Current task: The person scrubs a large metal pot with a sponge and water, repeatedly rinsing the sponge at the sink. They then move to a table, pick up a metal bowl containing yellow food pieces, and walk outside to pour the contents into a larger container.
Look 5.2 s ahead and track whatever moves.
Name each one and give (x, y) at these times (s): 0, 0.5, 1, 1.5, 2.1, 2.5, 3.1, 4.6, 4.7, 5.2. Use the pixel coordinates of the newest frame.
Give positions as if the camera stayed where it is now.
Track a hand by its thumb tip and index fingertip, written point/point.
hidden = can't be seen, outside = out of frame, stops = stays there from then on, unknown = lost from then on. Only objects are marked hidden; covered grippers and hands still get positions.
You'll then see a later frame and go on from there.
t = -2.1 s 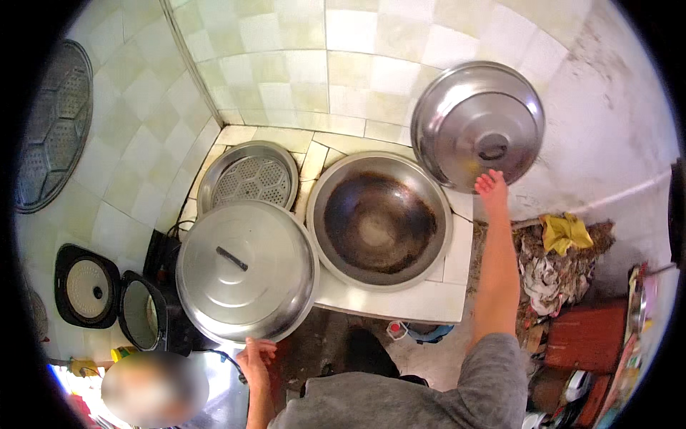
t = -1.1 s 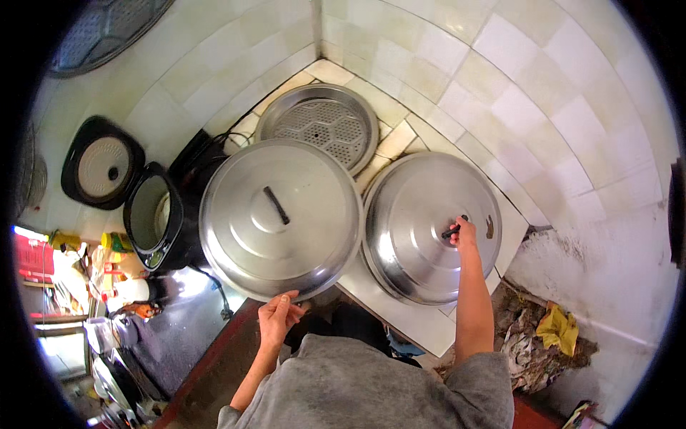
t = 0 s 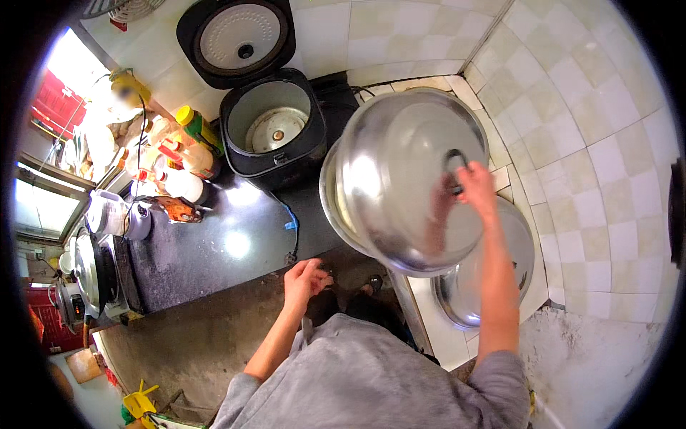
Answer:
large domed steel lid with black handle: (413, 182) (522, 191) (499, 182) (495, 185) (401, 191) (397, 189) (401, 183) hidden hidden hidden
left hand: (313, 259)/(320, 262) (342, 222)/(349, 223) (357, 241)/(342, 215) (379, 234)/(364, 217) (347, 223)/(334, 217) (349, 220)/(350, 219) (286, 277)/(291, 283) outside outside outside
right hand: (462, 170)/(466, 179) (564, 211)/(560, 224) (545, 193)/(544, 205) (544, 191)/(543, 204) (434, 170)/(442, 177) (429, 166)/(437, 172) (434, 144)/(442, 146) (166, 394)/(166, 391) (162, 398)/(163, 395) (163, 416)/(164, 416)

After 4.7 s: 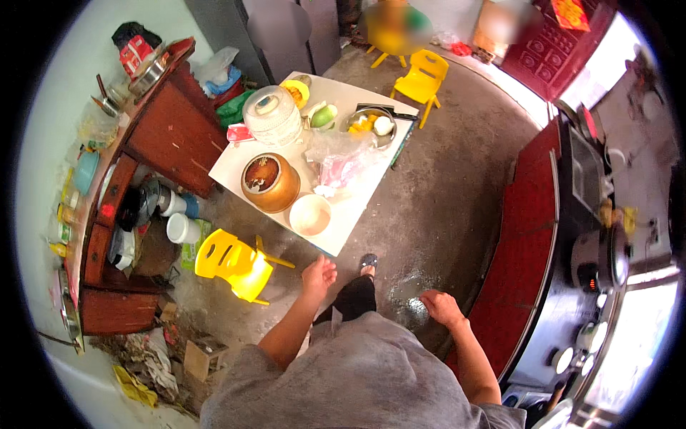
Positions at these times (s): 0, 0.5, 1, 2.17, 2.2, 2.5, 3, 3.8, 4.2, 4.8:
steel colander with pumpkin pieces: (371, 128) (371, 128) (373, 134) (452, 116) (453, 117) (460, 121) (472, 106) (454, 106) (451, 106) (447, 116)
clear plastic bag with pink contents: (343, 161) (343, 161) (343, 161) (342, 158) (342, 159) (328, 165) (317, 141) (308, 127) (301, 134) (306, 115)
white round vegetable chunk: (383, 125) (383, 125) (383, 125) (463, 121) (464, 123) (471, 126) (483, 112) (466, 110) (463, 111) (458, 120)
left hand: (321, 257)/(328, 263) (330, 187)/(307, 178) (328, 196)/(307, 195) (357, 180)/(362, 172) (351, 181)/(356, 175) (322, 173)/(320, 175) (315, 162)/(314, 160) (286, 127)/(285, 128) (280, 148)/(278, 149) (325, 145)/(322, 135)
right hand: (424, 300)/(425, 298) (403, 188)/(401, 185) (392, 154)/(398, 156) (477, 155)/(475, 159) (477, 158)/(475, 162) (485, 163)/(483, 166) (498, 149)/(495, 151) (482, 149)/(481, 152) (480, 150)/(478, 154) (474, 158)/(472, 162)

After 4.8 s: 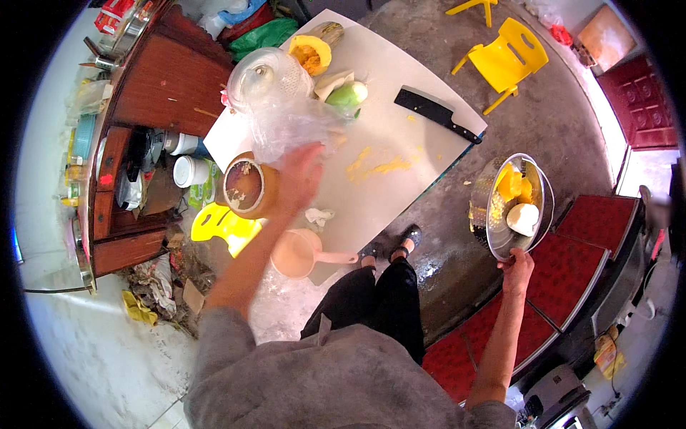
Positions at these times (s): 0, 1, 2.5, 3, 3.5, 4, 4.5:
steel colander with pumpkin pieces: (511, 207) (518, 216) (516, 228) (555, 254) (609, 232) (623, 234) (623, 257)
white round vegetable chunk: (523, 219) (531, 223) (530, 235) (567, 263) (618, 247) (627, 246) (634, 267)
handful of yellow pumpkin scraps: (377, 166) (415, 158) hidden (531, 180) (579, 102) (629, 138) (653, 194)
left hand: (320, 170)/(319, 152) (410, 136)/(404, 118) (438, 184)/(433, 186) (542, 166)/(535, 176) (561, 91)/(558, 96) (625, 137)/(623, 136) (649, 204)/(647, 200)
right hand: (515, 248)/(510, 250) (523, 252)/(520, 250) (519, 264)/(514, 261) (552, 292)/(547, 288) (604, 267)/(600, 263) (616, 250)/(611, 249) (619, 272)/(614, 271)

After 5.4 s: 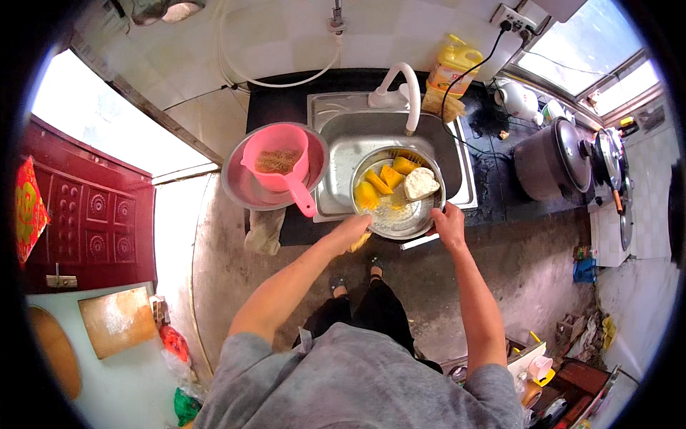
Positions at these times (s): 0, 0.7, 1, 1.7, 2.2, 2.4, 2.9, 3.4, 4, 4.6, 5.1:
steel colander with pumpkin pieces: (398, 193) (391, 196) (382, 188) (460, 206) (515, 249) (505, 268) (379, 317) (159, 217) (128, 112) (156, 54) (199, 19)
white round vegetable chunk: (421, 183) (443, 187) (453, 189) (517, 364) (451, 402) (468, 411) hidden hidden hidden hidden hidden
handful of yellow pumpkin scraps: (360, 240) (349, 233) (342, 223) (413, 243) (473, 292) (464, 312) (331, 358) (143, 288) (104, 240) (107, 119) (136, 62)
left hand: (372, 219)/(370, 229) (361, 213)/(361, 221) (357, 206)/(352, 212) (428, 228)/(422, 236) (482, 281)/(478, 290) (472, 298)/(469, 306) (336, 343)/(338, 347) (133, 275)/(136, 285) (101, 235)/(101, 239) (106, 113)/(106, 116) (137, 56)/(137, 58)
right hand: (435, 210)/(434, 211) (412, 186)/(413, 179) (456, 204)/(472, 184) (508, 361)/(510, 355) (453, 406)/(453, 410) (500, 384)/(502, 383) (414, 341)/(416, 318) (186, 225)/(191, 230) (138, 116)/(140, 121) (156, 63)/(159, 66) (194, 27)/(196, 31)

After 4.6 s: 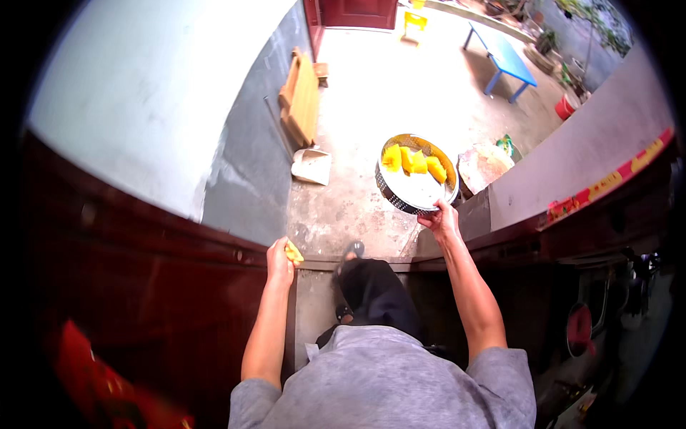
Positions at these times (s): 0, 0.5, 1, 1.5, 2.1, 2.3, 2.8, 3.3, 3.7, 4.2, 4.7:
steel colander with pumpkin pieces: (417, 174) (438, 117) (495, 99) (498, 110) (479, 135) (478, 137) (474, 136) (467, 133) (475, 148) (467, 138) (463, 130)
handful of yellow pumpkin scraps: (293, 253) (308, 130) (421, 100) hidden hidden hidden hidden hidden hidden hidden hidden
small white plastic bucket: hidden hidden (457, 158) (457, 158) (456, 163) (456, 166) (448, 134) stops
left hand: (284, 237)/(287, 245) (306, 118)/(307, 122) (422, 95)/(423, 98) (462, 126)/(464, 128) (456, 160)/(457, 158) (455, 163)/(451, 163) (457, 132)/(454, 134) (464, 123)/(466, 128) (460, 129)/(462, 132) (460, 128)/(461, 131) (450, 119)/(452, 123)
right hand: (434, 203)/(428, 204) (446, 137)/(440, 140) (495, 111)/(491, 114) (492, 116)/(492, 118) (472, 141)/(472, 142) (470, 143)/(470, 144) (468, 143)/(468, 143) (468, 145)/(467, 146) (470, 156)/(468, 156) (469, 146)/(469, 150) (472, 143)/(472, 137)

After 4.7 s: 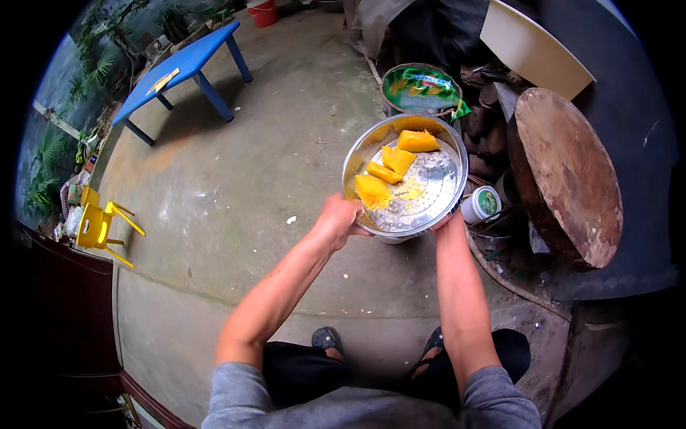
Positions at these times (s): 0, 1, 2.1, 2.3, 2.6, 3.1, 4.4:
steel colander with pumpkin pieces: (404, 175) (369, 153) (380, 162) (354, 155) (370, 172) (404, 175) (398, 181)
left hand: (365, 207)/(369, 200) (328, 185)/(325, 173) (333, 187)/(328, 166) (322, 185)/(316, 167) (335, 198)/(331, 182) (353, 193)/(350, 171) (345, 196)/(343, 175)
right hand: (450, 160)/(423, 150) (409, 195)/(407, 190) (422, 192)/(408, 184) (422, 191)/(416, 184) (429, 169)/(418, 163) (410, 189)/(388, 182) (409, 209)/(390, 206)

